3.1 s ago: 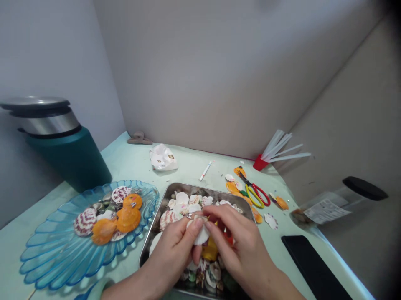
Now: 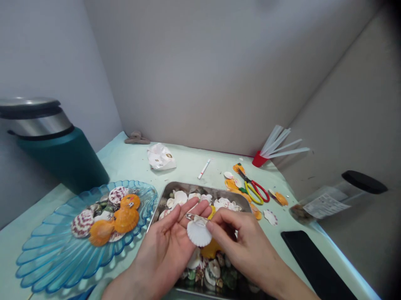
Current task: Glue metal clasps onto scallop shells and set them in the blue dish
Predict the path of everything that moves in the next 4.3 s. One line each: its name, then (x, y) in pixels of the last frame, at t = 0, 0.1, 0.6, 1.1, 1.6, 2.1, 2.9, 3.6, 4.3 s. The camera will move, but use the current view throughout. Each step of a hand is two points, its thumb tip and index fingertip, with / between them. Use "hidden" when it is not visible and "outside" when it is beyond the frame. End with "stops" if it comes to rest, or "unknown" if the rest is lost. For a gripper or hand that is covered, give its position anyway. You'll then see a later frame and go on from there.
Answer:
left hand: (183, 207)/(192, 199) (183, 206)/(192, 198) (187, 208)/(194, 199) (197, 214)/(194, 198) (199, 214)/(195, 200) (201, 217)/(194, 203) (203, 220)/(195, 207) (199, 216)/(196, 204) (184, 207)/(190, 202)
right hand: (210, 223)/(216, 240) (210, 223)/(216, 241) (210, 223)/(215, 241) (208, 224)/(213, 240) (209, 224)/(213, 237) (207, 224)/(205, 225) (207, 224)/(205, 229) (209, 226)/(204, 229) (211, 223)/(207, 228)

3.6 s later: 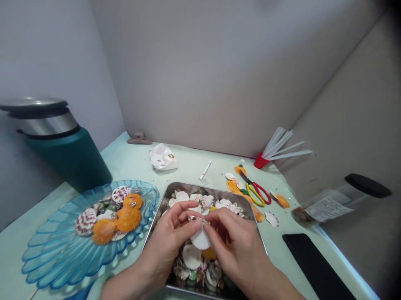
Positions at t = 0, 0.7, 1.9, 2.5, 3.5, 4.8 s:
left hand: (202, 216)/(198, 204) (186, 207)/(192, 202) (189, 209)/(192, 204) (193, 210)/(195, 204) (206, 219)/(209, 213) (197, 212)/(192, 211)
right hand: (211, 227)/(205, 229) (213, 224)/(209, 228) (212, 225)/(210, 229) (212, 224)/(209, 227) (212, 222)/(202, 219) (210, 226)/(202, 224)

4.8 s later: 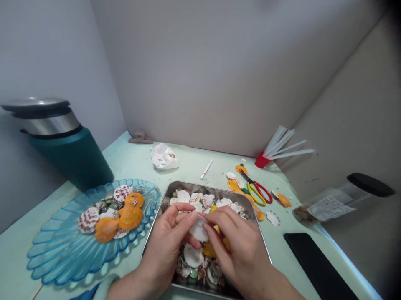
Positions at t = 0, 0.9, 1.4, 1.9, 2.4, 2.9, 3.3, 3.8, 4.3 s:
small white scallop shell with metal clasp: (199, 228) (198, 227) (199, 231) (205, 239) (148, 237) (92, 213) (91, 215) stops
yellow hot glue gun: (212, 246) (212, 246) (212, 246) (212, 246) (212, 246) (212, 246) (212, 246) (212, 246) (219, 238)
left hand: (197, 211)/(193, 210) (203, 217)/(195, 207) (202, 215)/(195, 209) (194, 234)/(198, 211) (148, 251)/(137, 214) (94, 214)/(79, 196) (123, 223)/(118, 199) (170, 259)/(191, 237) (174, 246)/(193, 226)
right hand: (211, 225)/(203, 223) (211, 220)/(211, 226) (209, 222)/(212, 232) (215, 225)/(218, 237) (208, 236)/(204, 236) (215, 238)/(208, 247) (217, 235)/(212, 243) (223, 233)/(221, 245) (228, 251)/(232, 243)

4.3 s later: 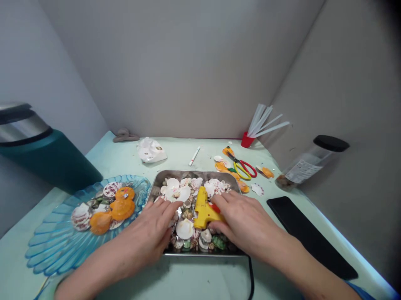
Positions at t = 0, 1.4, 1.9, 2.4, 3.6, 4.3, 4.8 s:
yellow hot glue gun: (206, 212) (224, 191) stops
large white scallop shell: hidden (101, 218) hidden hidden hidden (178, 229) (178, 229)
left hand: (166, 226)/(182, 206) (119, 213)/(129, 191) (173, 219)/(188, 208) (192, 225)/(206, 214) (187, 207)/(195, 187) (162, 207)/(177, 191) (171, 209)/(179, 196)
right hand: (214, 221)/(217, 214) (228, 203)/(225, 186) (229, 203)/(225, 187) (229, 203)/(226, 187) (229, 203)/(225, 187) (230, 205)/(225, 188) (226, 206)/(223, 185)

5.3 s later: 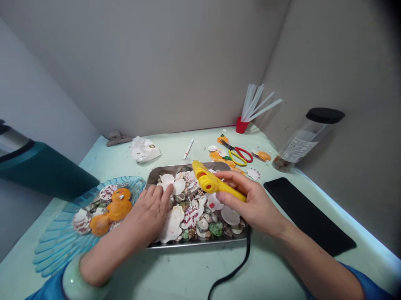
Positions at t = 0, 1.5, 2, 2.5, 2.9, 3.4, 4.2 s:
yellow hot glue gun: (211, 182) (212, 183) (210, 185) (210, 186) (213, 181) (218, 171) (212, 188)
left hand: (164, 202)/(171, 187) (162, 200)/(163, 199) (144, 215)/(146, 216) (160, 213)/(163, 215) (177, 209)/(179, 212) (169, 199)/(174, 195) (169, 212)/(155, 163)
right hand: (218, 194)/(213, 178) (217, 194)/(213, 178) (215, 196)/(212, 179) (217, 196)/(211, 180) (217, 192)/(213, 178) (222, 182)/(216, 181) (219, 198)/(214, 205)

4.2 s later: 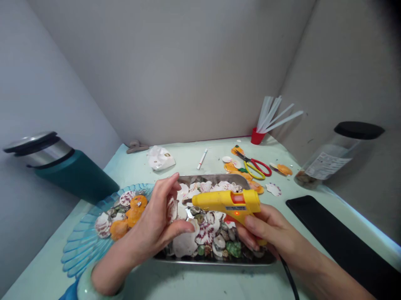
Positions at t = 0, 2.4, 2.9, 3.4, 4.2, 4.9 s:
left hand: (190, 226)/(178, 176) (209, 226)/(201, 186) (209, 227)/(209, 189) (191, 214)/(188, 180) (195, 211)/(189, 178) (165, 201)/(174, 182)

